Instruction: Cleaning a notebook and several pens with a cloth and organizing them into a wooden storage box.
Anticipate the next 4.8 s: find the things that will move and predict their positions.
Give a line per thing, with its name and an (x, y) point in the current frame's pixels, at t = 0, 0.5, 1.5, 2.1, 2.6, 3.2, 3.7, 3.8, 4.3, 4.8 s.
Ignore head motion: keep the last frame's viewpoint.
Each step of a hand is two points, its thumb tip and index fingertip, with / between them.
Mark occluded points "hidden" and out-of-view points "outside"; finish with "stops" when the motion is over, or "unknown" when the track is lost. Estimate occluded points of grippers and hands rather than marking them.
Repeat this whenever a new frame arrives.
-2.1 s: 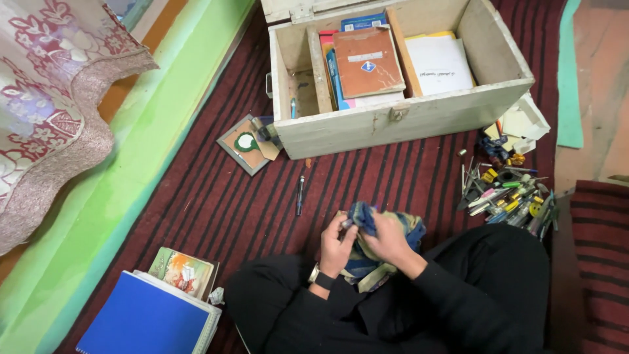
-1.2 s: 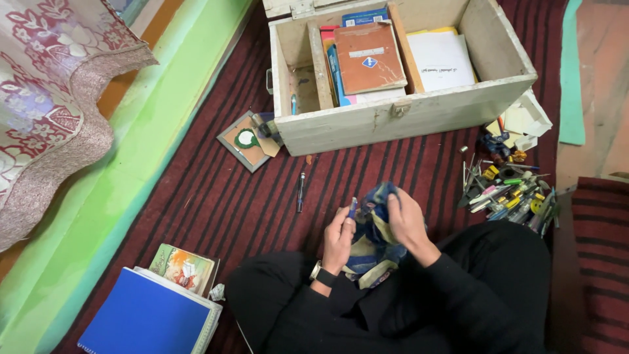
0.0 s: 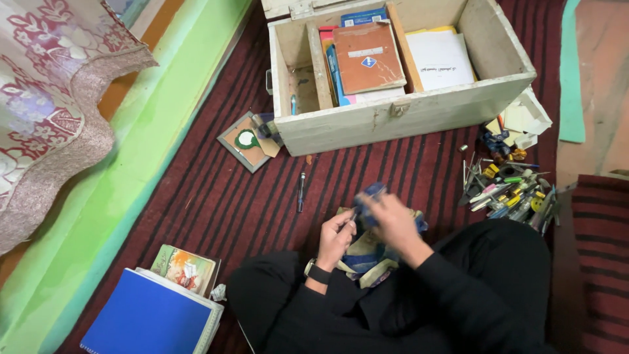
blue and white pen: (353, 215) (354, 215) (358, 214) (358, 210) hidden hidden (360, 217) (366, 212) (365, 215) (345, 206)
left hand: (353, 221)/(358, 210) (352, 225)/(355, 227) (349, 224)/(352, 223) (345, 223)/(350, 225) (346, 223)/(351, 221) (354, 224)/(356, 228) (352, 226)/(356, 225) (352, 228)/(356, 225) (358, 225)/(364, 221) (350, 219)/(352, 215)
right hand: (372, 225)/(359, 195) (366, 234)/(353, 209) (376, 219)/(366, 191) (360, 235)/(348, 209) (369, 219)/(363, 199) (363, 220)/(360, 200) (377, 214)/(365, 193) (387, 205)/(377, 184) (374, 204)/(373, 206) (362, 209)/(365, 200)

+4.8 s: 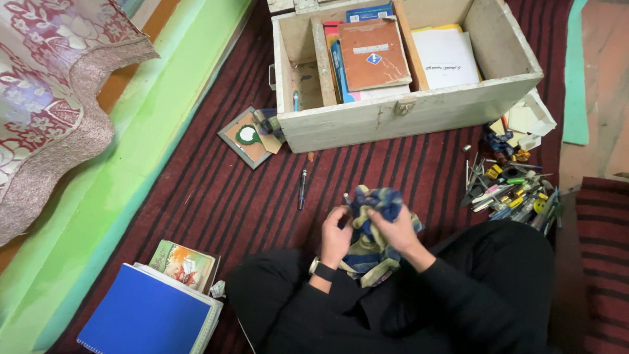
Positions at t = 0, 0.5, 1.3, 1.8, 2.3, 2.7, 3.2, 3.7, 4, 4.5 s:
blue and beige patterned cloth: (375, 234) (376, 243) (380, 228) (373, 237) (381, 228) (370, 236) (382, 221) (375, 231) (385, 224) (374, 234)
blue and white pen: (348, 205) (341, 216) (339, 215) (341, 217) (369, 206) (368, 198) (362, 209) hidden hidden hidden
right hand: (365, 208)/(368, 199) (361, 223)/(360, 204) (383, 192)/(392, 188) (367, 211)/(368, 200) (380, 191)/(384, 183) (357, 212)/(358, 206) (391, 194)/(396, 183) (363, 209)/(371, 205) (377, 190)/(384, 184) (356, 214)/(363, 211)

